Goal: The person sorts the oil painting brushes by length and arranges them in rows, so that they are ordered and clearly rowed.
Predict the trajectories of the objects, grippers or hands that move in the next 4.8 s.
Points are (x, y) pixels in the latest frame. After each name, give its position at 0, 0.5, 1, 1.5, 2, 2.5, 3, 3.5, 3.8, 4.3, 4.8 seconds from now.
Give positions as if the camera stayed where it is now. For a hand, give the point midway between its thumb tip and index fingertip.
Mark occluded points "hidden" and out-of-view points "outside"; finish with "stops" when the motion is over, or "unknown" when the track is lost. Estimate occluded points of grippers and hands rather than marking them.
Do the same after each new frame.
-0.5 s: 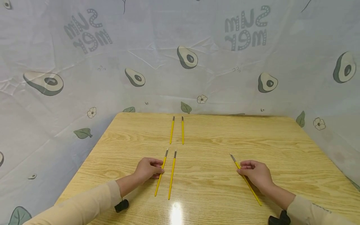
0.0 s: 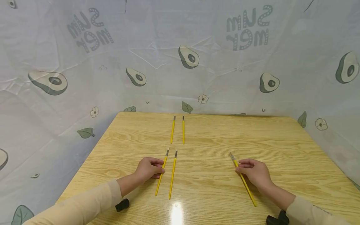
long yellow paintbrush: (242, 178) (232, 176) (218, 176) (206, 177) (196, 176) (192, 176) stops
right hand: (241, 166) (230, 163) (217, 162) (205, 163) (195, 164) (192, 164) stops

